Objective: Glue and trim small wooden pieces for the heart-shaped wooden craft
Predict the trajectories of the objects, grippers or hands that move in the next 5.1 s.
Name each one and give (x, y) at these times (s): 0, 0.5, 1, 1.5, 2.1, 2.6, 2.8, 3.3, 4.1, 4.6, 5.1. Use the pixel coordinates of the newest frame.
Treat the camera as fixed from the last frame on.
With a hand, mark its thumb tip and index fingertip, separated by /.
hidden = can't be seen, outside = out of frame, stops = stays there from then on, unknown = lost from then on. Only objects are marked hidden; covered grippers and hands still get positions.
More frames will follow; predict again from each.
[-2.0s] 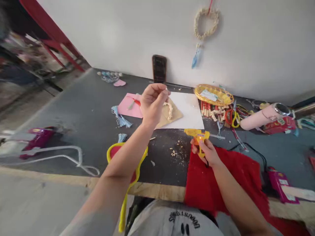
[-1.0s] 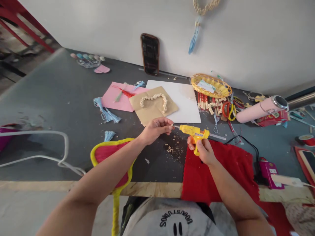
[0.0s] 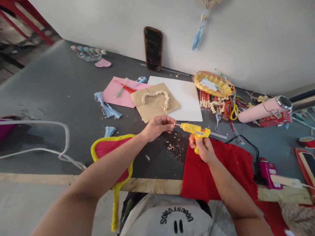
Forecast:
yellow hot glue gun: (197, 132) (196, 132) (201, 128) (204, 124) (206, 124) stops
small cluster of wooden pieces: (175, 124) (174, 124) (173, 122) (173, 122) (174, 122) (173, 121) (173, 122) (179, 129) stops
left hand: (176, 126)/(175, 123) (176, 126)/(175, 123) (174, 123)/(173, 120) (174, 124)/(173, 120) (174, 124)/(174, 121) (174, 123)/(173, 120) (174, 123)/(173, 120) (181, 132)/(179, 128) stops
right hand: (198, 138)/(193, 140) (196, 139)/(192, 142) (203, 132)/(198, 131) (203, 126)/(203, 129) (206, 128)/(205, 127) (167, 141)/(168, 142) (169, 141)/(170, 143) (183, 129)/(182, 131) (182, 130)/(181, 130) stops

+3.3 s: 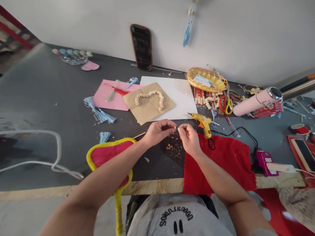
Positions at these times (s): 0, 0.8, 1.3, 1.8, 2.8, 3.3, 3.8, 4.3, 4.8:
tiny wooden piece: (179, 128) (177, 129) (177, 129) (177, 130) (174, 133) hidden hidden hidden hidden
left hand: (177, 131)/(175, 128) (177, 132)/(174, 129) (177, 132)/(174, 130) (176, 132)/(174, 130) (174, 126)/(170, 123) (174, 127)/(171, 124) (177, 134)/(175, 131) stops
right hand: (180, 128)/(178, 130) (179, 128)/(178, 129) (178, 130)/(177, 131) (178, 130)/(177, 131) (176, 136)/(175, 136) (168, 149)/(171, 148) (180, 135)/(181, 134) (178, 135)/(178, 134) (180, 133)/(179, 131)

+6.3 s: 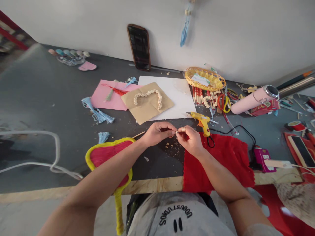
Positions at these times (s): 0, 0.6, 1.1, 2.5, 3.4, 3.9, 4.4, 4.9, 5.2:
yellow hot glue gun: (202, 121) (202, 121) (202, 121) (202, 121) (202, 121) (202, 121) (202, 120) (210, 119) (195, 129)
small cluster of wooden pieces: (176, 132) (175, 131) (176, 132) (174, 134) (174, 131) (170, 125) (168, 124) (165, 119) (165, 119)
left hand: (177, 133)/(177, 132) (176, 133)/(175, 131) (177, 135)/(176, 130) (177, 136)/(176, 137) (174, 131)/(173, 130) (170, 125)/(169, 126) (169, 125)/(168, 124) (165, 119)/(166, 121) (165, 119)/(166, 121)
right hand: (178, 134)/(178, 134) (177, 134)/(177, 131) (178, 134)/(175, 132) (177, 136)/(175, 135) (184, 131)/(184, 132) (196, 126)/(196, 124) (202, 127)/(207, 123) (202, 127)/(203, 119) (192, 139)/(186, 135)

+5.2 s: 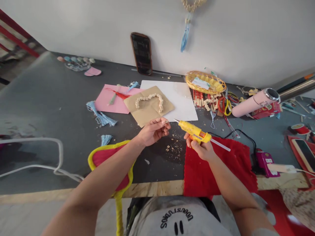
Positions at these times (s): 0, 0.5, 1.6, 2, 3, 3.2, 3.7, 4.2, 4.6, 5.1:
yellow hot glue gun: (195, 132) (189, 135) (191, 133) (192, 133) (195, 129) (199, 122) stops
small cluster of wooden pieces: (166, 122) (167, 123) (167, 123) (167, 123) (165, 121) (166, 122) (166, 123) (166, 123) (172, 129) (175, 138)
left hand: (166, 122)/(166, 124) (167, 123)/(167, 125) (168, 125)/(168, 126) (167, 125)/(168, 127) (166, 122)/(167, 124) (166, 122)/(167, 125) (167, 123)/(168, 125) (167, 123)/(168, 125) (172, 131)/(172, 132) (176, 138)/(176, 139)
right hand: (192, 142)/(186, 138) (186, 144)/(182, 142) (188, 142)/(187, 145) (188, 143)/(187, 145) (196, 135)/(189, 135) (203, 121)/(194, 122) (205, 126)/(205, 127) (170, 147)/(167, 147) (181, 136)/(179, 136) (178, 139)/(177, 140)

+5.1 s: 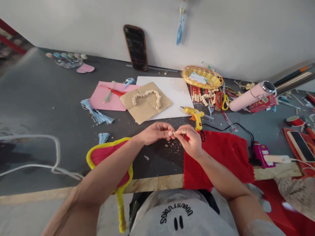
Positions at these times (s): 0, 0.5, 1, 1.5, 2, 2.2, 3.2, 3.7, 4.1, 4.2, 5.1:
yellow hot glue gun: (196, 115) (196, 115) (196, 115) (196, 115) (196, 115) (196, 115) (196, 115) (218, 111) (196, 117) (198, 117) (190, 125)
small cluster of wooden pieces: (173, 133) (174, 133) (173, 134) (172, 135) (173, 134) (173, 134) (169, 122) (169, 122) (168, 121) (168, 121) (164, 119)
left hand: (174, 133)/(174, 135) (173, 134)/(174, 135) (174, 134)/(174, 136) (174, 136)/(172, 140) (174, 136)/(174, 138) (174, 136)/(174, 138) (168, 123)/(169, 124) (168, 123)/(169, 124) (168, 123)/(169, 124) (168, 123)/(169, 124) (165, 119)/(166, 121)
right hand: (177, 134)/(175, 135) (176, 135)/(177, 134) (177, 135)/(177, 137) (175, 138)/(172, 134) (174, 138)/(174, 134) (174, 139)/(173, 134) (195, 122)/(198, 121) (208, 115)/(208, 111) (193, 119)/(192, 123) (194, 119)/(194, 121) (191, 132)/(186, 134)

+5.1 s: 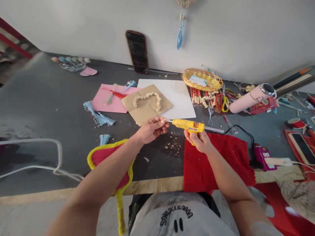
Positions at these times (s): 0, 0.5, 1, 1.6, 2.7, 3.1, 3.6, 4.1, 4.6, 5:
yellow hot glue gun: (190, 127) (190, 126) (189, 126) (189, 126) (196, 119) (198, 120) stops
small cluster of wooden pieces: (164, 121) (164, 121) (165, 121) (164, 121) (164, 119) (165, 120) (165, 119) (170, 126) (172, 132) (173, 132)
left hand: (166, 121)/(166, 123) (165, 121)/(165, 123) (165, 122)/(166, 123) (165, 121)/(166, 122) (166, 121)/(166, 122) (166, 121)/(165, 122) (165, 121)/(165, 122) (170, 126)/(170, 128) (173, 132)/(175, 134) (174, 133)/(174, 135)

